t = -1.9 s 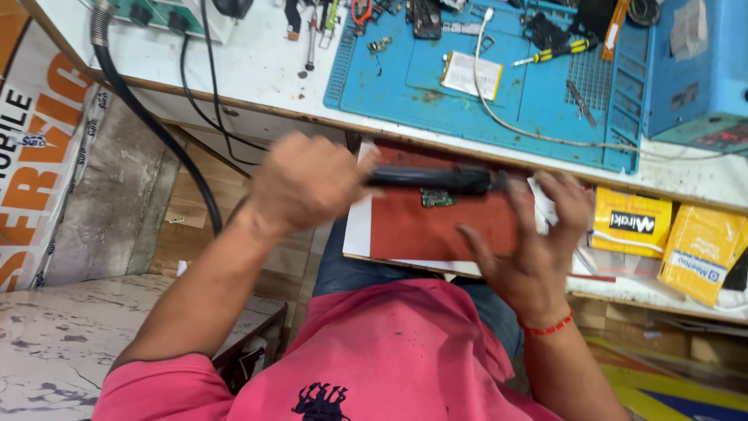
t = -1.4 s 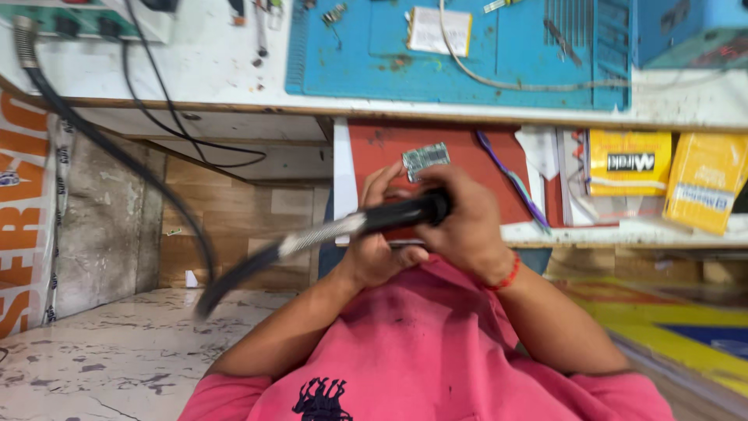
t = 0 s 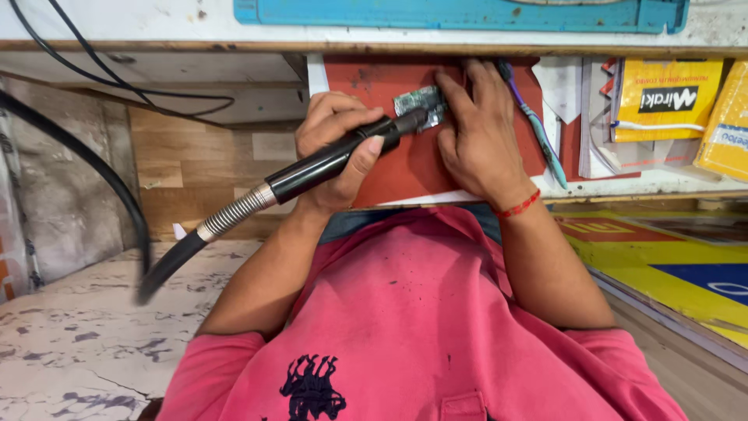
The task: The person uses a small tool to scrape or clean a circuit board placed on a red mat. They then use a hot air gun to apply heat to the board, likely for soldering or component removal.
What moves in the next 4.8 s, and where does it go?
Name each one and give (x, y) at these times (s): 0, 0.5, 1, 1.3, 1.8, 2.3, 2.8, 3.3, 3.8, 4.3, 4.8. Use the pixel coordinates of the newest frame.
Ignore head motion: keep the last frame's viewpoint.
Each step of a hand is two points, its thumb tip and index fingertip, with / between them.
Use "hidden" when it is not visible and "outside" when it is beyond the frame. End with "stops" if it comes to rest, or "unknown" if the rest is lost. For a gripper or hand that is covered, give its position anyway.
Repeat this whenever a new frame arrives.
black hot air gun: (337, 157) (335, 159) (338, 149) (332, 150) (340, 160) (332, 156) (344, 145) (343, 142) (354, 155) (335, 145) (337, 147)
small green circuit board: (420, 108) (425, 114) (426, 113) (430, 115) (426, 112) (430, 107) (432, 108) (432, 112) (427, 111) (433, 110) (442, 106)
left hand: (380, 143)/(376, 114) (378, 146)/(376, 118) (383, 135)/(375, 111) (374, 129)/(370, 113) (386, 147)/(379, 124) (374, 135)/(365, 116) (383, 131)/(373, 115) (388, 130)/(374, 106) (398, 148)/(385, 121) (375, 127)/(363, 109) (377, 135)/(368, 112)
right hand: (449, 126)/(440, 72) (453, 122)/(446, 84) (457, 122)/(447, 90) (459, 121)/(455, 86) (456, 120)/(455, 87) (460, 114)/(458, 81) (459, 115)/(458, 82) (459, 117)/(455, 84) (457, 117)/(452, 82) (459, 117)/(447, 83) (446, 127)/(456, 85)

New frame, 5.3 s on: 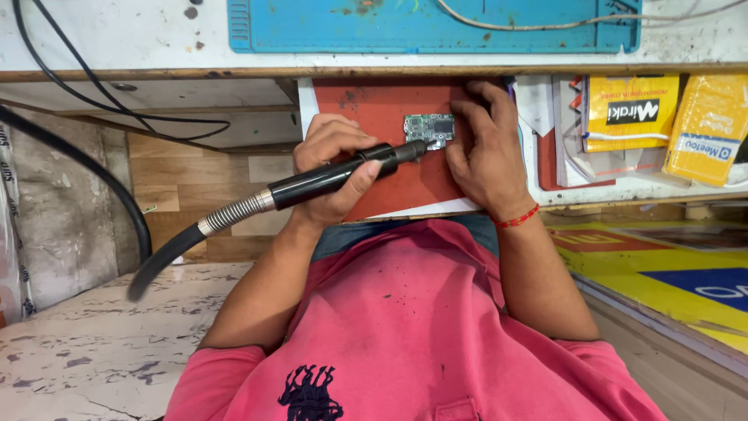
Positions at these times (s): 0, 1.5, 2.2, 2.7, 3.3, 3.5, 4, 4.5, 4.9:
left hand: (378, 166)/(371, 147) (395, 172)/(384, 144) (383, 156)/(371, 136) (388, 167)/(380, 146) (393, 174)/(385, 149) (387, 157)/(374, 135) (386, 161)/(376, 139) (377, 151)/(365, 134) (380, 161)/(370, 140)
right hand: (456, 140)/(457, 102) (451, 139)/(444, 111) (451, 139)/(446, 111) (451, 140)/(446, 111) (450, 139)/(446, 110) (451, 140)/(446, 111) (450, 138)/(449, 107) (433, 148)/(450, 109) (455, 151)/(448, 113)

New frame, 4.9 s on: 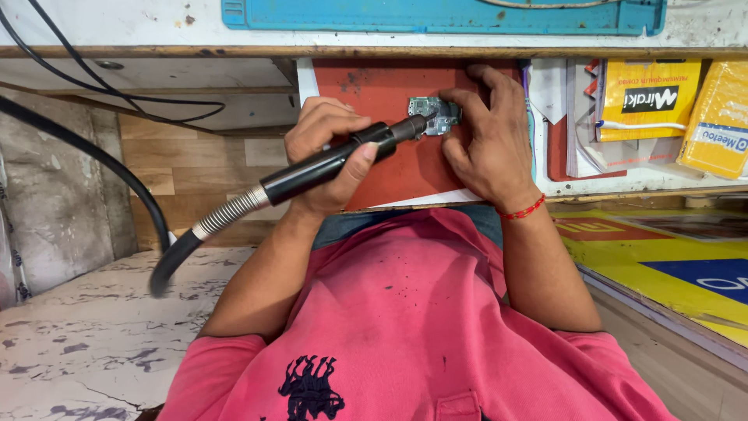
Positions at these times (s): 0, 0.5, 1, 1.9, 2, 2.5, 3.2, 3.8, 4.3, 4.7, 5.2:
black hot air gun: (332, 164) (335, 164) (330, 161) (341, 168) (334, 161) (345, 157) (344, 156) (346, 165) (335, 157) (328, 165) (326, 158)
small green circuit board: (434, 116) (433, 115) (433, 115) (434, 110) (436, 110) (433, 111) (433, 111) (418, 120) (422, 123) (418, 118) (437, 114)
left hand: (377, 148)/(367, 126) (379, 150)/(371, 130) (378, 148)/(371, 126) (384, 157)/(374, 138) (377, 145)/(367, 126) (391, 150)/(375, 121) (389, 148)/(375, 118) (394, 158)/(382, 134) (377, 140)/(365, 119) (372, 152)/(365, 133) (363, 141)/(358, 124)
right hand: (456, 136)/(449, 96) (462, 135)/(451, 93) (463, 133)/(451, 92) (463, 121)/(463, 85) (466, 122)/(464, 86) (464, 121)/(463, 87) (466, 124)/(463, 87) (451, 134)/(445, 99) (452, 127)/(446, 99) (434, 149)/(430, 99) (446, 135)/(446, 92)

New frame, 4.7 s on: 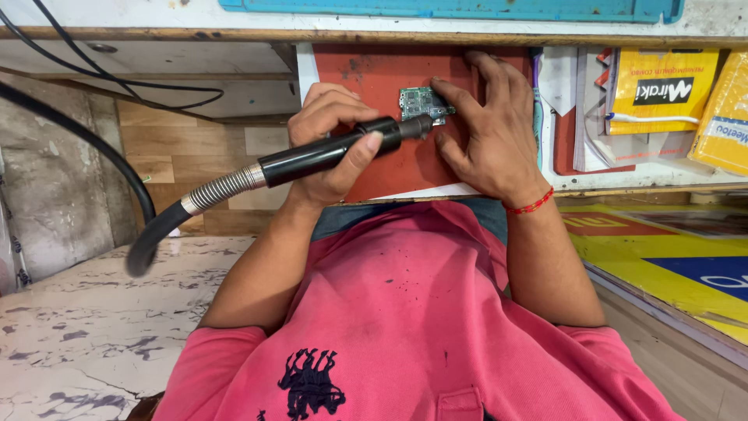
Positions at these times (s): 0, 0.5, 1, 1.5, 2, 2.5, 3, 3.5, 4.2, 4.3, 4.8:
black hot air gun: (333, 151) (331, 143) (330, 145) (335, 160) (317, 142) (322, 144) (325, 148) (335, 147) (338, 154) (330, 145) (334, 143)
small green circuit board: (425, 105) (445, 101) (444, 106) (442, 105) (441, 107) (441, 113) (436, 102) (428, 111) (419, 113) (421, 116) (427, 114)
left hand: (378, 138)/(372, 119) (370, 126)/(365, 109) (377, 130)/(369, 113) (382, 152)/(376, 129) (352, 123)/(345, 104) (362, 127)/(353, 108) (368, 134)/(362, 112) (383, 140)/(373, 114) (385, 145)/(377, 121) (373, 125)/(361, 104) (376, 125)/(364, 104)
right hand: (441, 138)/(439, 86) (454, 123)/(456, 78) (465, 124)/(453, 80) (464, 126)/(454, 84) (465, 126)/(452, 85) (464, 132)/(448, 91) (459, 121)/(465, 75) (454, 124)/(455, 83) (443, 128)/(451, 97) (442, 128)/(450, 96) (453, 121)/(451, 94)

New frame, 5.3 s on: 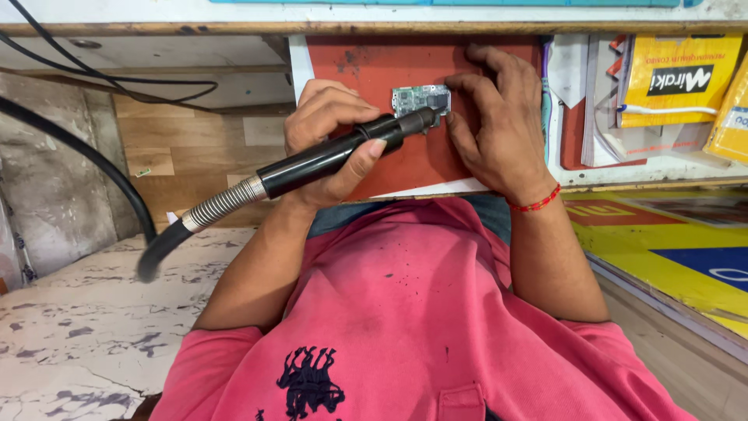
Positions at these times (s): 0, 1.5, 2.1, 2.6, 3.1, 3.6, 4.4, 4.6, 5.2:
black hot air gun: (334, 156) (325, 144) (323, 138) (315, 134) (320, 152) (329, 149) (326, 152) (327, 154) (337, 145)
small green circuit board: (421, 103) (424, 104) (435, 96) (442, 95) (436, 97) (437, 90) (422, 99) stops
left hand: (383, 143)/(372, 119) (373, 126)/(362, 105) (366, 121)/(358, 102) (358, 110)/(347, 91) (370, 146)/(362, 120) (378, 144)/(368, 113) (375, 141)/(366, 118) (378, 146)/(369, 123) (387, 139)/(372, 110)
right hand: (454, 116)/(454, 83) (448, 119)/(447, 73) (441, 124)/(447, 73) (448, 117)/(455, 70) (453, 119)/(459, 65) (462, 112)/(467, 63) (457, 110)/(453, 74) stops

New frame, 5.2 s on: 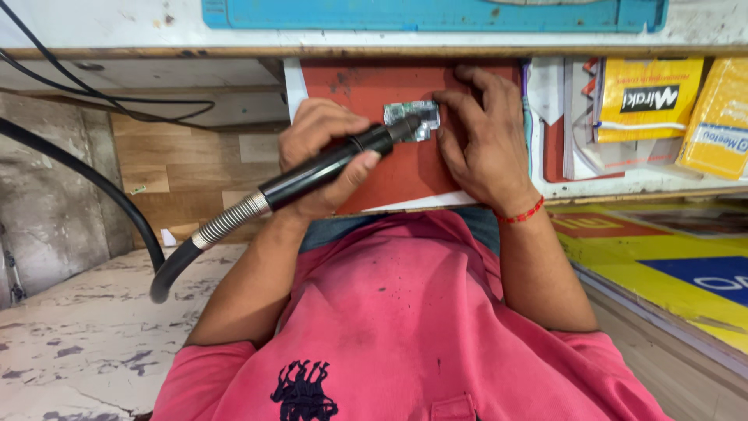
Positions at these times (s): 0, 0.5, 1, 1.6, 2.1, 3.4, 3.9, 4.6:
black hot air gun: (330, 165) (322, 163) (313, 157) (331, 173) (323, 167) (320, 155) (327, 158) (318, 152)
small green circuit board: (411, 119) (417, 107) (436, 120) (436, 115) (428, 109) (418, 114) (418, 121) (418, 123)
left hand: (377, 158)/(363, 131) (365, 151)/(354, 129) (352, 138)/(341, 120) (378, 168)/(370, 140) (370, 155)/(355, 131) (370, 148)/(358, 116) (374, 152)/(360, 126) (359, 136)/(347, 114)
right hand: (444, 129)/(438, 95) (447, 109)/(449, 80) (445, 143)/(450, 97) (454, 129)/(456, 72) (452, 123)/(455, 80) (451, 126)/(450, 93) (440, 124)/(441, 93) (442, 126)/(441, 94)

